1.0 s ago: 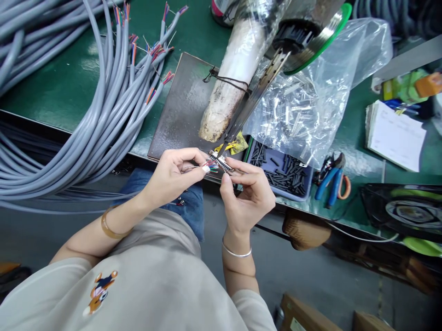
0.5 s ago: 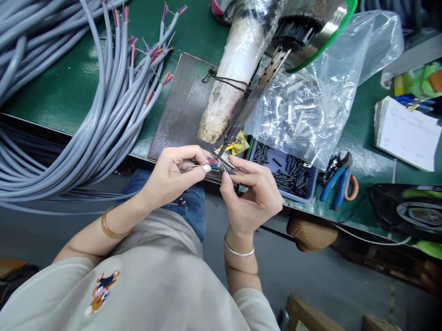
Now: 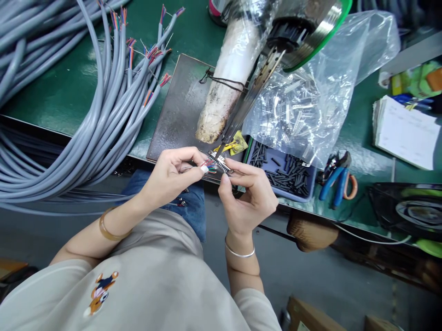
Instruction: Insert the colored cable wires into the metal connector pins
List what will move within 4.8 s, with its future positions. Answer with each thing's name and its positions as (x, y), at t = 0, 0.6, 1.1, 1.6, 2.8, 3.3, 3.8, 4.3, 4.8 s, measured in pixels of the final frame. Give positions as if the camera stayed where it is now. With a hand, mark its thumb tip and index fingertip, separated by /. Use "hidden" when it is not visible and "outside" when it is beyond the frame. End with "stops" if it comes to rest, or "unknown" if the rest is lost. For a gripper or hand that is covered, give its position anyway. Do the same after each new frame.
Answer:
right hand: (222, 173)/(224, 183) (219, 172)/(221, 179) (218, 173)/(219, 181) (223, 173)/(225, 179) (217, 171)/(220, 179) (218, 169)/(220, 175) (216, 170)/(219, 177) (215, 172)/(216, 179) (223, 190)/(231, 189)

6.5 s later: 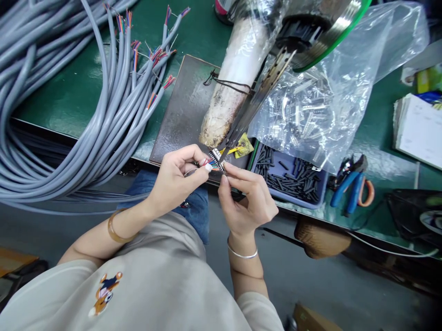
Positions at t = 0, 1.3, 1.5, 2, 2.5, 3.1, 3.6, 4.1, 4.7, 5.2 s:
metal multi-pin connector: (218, 160) (222, 176) (223, 180) (214, 175) (213, 165) (216, 158) (217, 156) (216, 158) (219, 166) (221, 161)
grey cable with colored wire ends: (207, 165) (209, 180) (210, 188) (204, 182) (204, 171) (205, 162) (206, 161) (206, 163) (206, 169) (210, 166)
left hand: (214, 169)/(205, 170) (224, 188)/(205, 183) (226, 198)/(209, 191) (218, 190)/(202, 184) (216, 176)/(201, 173) (218, 166)/(203, 166) (219, 165)/(205, 164) (219, 168)/(207, 167) (216, 177)/(205, 172) (220, 170)/(208, 167)
right hand: (221, 176)/(221, 183) (255, 187)/(255, 185) (221, 196)/(221, 194) (266, 203)/(287, 205) (218, 183)/(217, 191) (219, 176)/(220, 185) (217, 176)/(218, 181) (221, 173)/(220, 179) (274, 204)/(280, 183) (224, 175)/(224, 181)

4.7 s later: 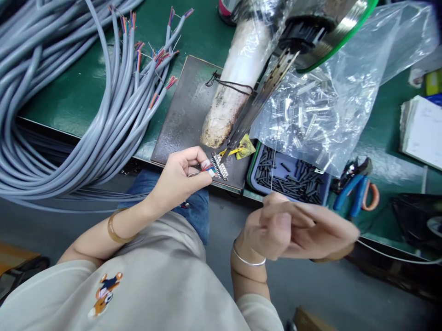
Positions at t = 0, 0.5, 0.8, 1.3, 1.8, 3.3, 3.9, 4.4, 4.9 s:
metal multi-pin connector: (220, 167) (222, 162) (221, 161) (217, 164) (230, 184) (217, 181) (223, 190) (223, 191) (221, 193)
grey cable with colored wire ends: (207, 170) (211, 166) (210, 166) (206, 169) (212, 183) (203, 188) (204, 191) stops
thin silver solder wire: (274, 169) hidden hidden hidden hidden hidden hidden hidden (271, 200)
left hand: (217, 178)/(206, 172) (221, 171)/(209, 168) (221, 171)/(207, 168) (216, 175)/(204, 172) (218, 189)/(212, 182) (209, 198)/(206, 191) (209, 196)/(204, 186) (207, 197)/(203, 188) (197, 198)/(207, 205)
right hand: (276, 206)/(282, 185) (225, 176)/(225, 182) (223, 174)/(223, 179) (225, 179)/(224, 185) (228, 189)/(230, 201) (227, 192)/(227, 198) (225, 191)/(229, 197) (238, 193)/(241, 194) (258, 228)/(263, 231)

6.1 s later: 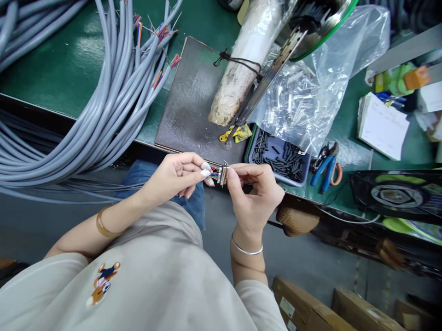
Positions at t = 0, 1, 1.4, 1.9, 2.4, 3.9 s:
metal multi-pin connector: (223, 175) (217, 158) (218, 157) (218, 159) (218, 158) (225, 142)
grey cable with colored wire ends: (209, 172) (207, 164) (206, 164) (206, 166) (207, 164) (213, 148)
left hand: (216, 176)/(207, 173) (214, 170)/(207, 168) (204, 170)/(205, 169) (204, 176)/(204, 173) (214, 166)/(204, 165) (218, 149)/(218, 154)
right hand: (229, 170)/(231, 177) (225, 169)/(227, 171) (225, 168)/(227, 172) (224, 171)/(227, 175) (224, 169)/(228, 173) (229, 156)/(230, 162)

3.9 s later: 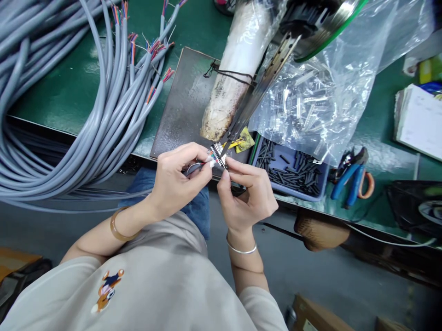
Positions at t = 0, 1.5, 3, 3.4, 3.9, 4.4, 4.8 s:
metal multi-pin connector: (218, 156) (221, 154) (218, 153) (218, 155) (222, 206) (209, 198) (206, 177)
grey cable with colored wire ends: (205, 163) (207, 159) (205, 161) (205, 162) (209, 208) (194, 203) (191, 186)
small black sleeve tube: hidden hidden hidden hidden hidden (297, 160) (239, 205)
thin silver solder wire: hidden hidden hidden hidden hidden (295, 144) (259, 168)
left hand: (211, 163)/(211, 169) (211, 159)/(214, 164) (207, 161)/(210, 165) (209, 164)/(210, 167) (202, 215)/(218, 214) (190, 205)/(192, 204) (187, 192)/(195, 184)
right hand: (223, 171)/(224, 177) (221, 166)/(223, 172) (221, 164)/(223, 170) (219, 168)/(221, 175) (261, 200)/(250, 196) (283, 151)/(287, 159) (240, 202)/(244, 202)

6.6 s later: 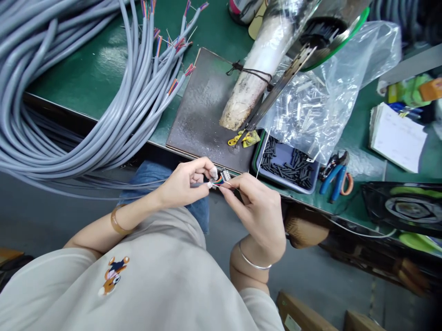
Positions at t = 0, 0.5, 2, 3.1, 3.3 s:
metal multi-pin connector: (225, 176) (226, 166) (235, 149) (240, 139) (241, 139)
grey cable with colored wire ends: (212, 181) (211, 172) (224, 153) (229, 143) (229, 143)
small black sleeve tube: (216, 186) (211, 176) hidden hidden hidden
thin silver solder wire: (261, 158) hidden (270, 133) hidden hidden
left hand: (211, 188)/(214, 182) (213, 178)/(214, 173) (230, 159)/(222, 156) (234, 148)/(230, 146) (235, 149)/(229, 147)

